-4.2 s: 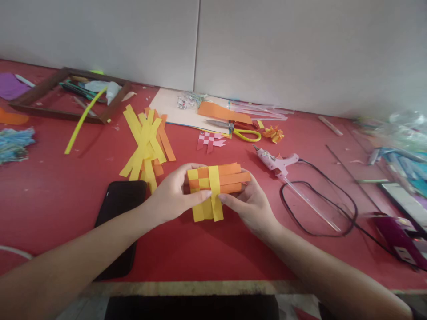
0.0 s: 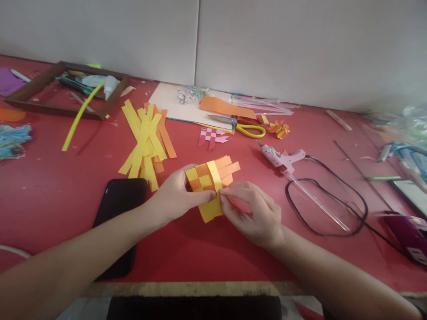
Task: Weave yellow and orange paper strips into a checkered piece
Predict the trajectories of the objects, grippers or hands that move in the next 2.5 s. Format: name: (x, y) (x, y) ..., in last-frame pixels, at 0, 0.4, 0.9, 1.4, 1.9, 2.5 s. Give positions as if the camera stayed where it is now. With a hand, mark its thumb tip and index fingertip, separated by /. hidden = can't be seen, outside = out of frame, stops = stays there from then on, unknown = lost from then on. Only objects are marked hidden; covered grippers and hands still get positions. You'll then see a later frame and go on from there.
yellow and orange woven paper piece: (208, 185) (208, 186) (205, 187) (206, 189) (208, 192) (210, 195)
left hand: (219, 191)/(212, 173) (219, 193)/(210, 173) (216, 195)/(207, 181) (217, 197)/(209, 182) (219, 199)/(212, 183) (222, 207)/(217, 186)
right hand: (226, 197)/(223, 194) (228, 197)/(230, 190) (226, 197)/(227, 190) (228, 198)/(230, 190) (224, 198)/(232, 186) (227, 199)/(232, 183)

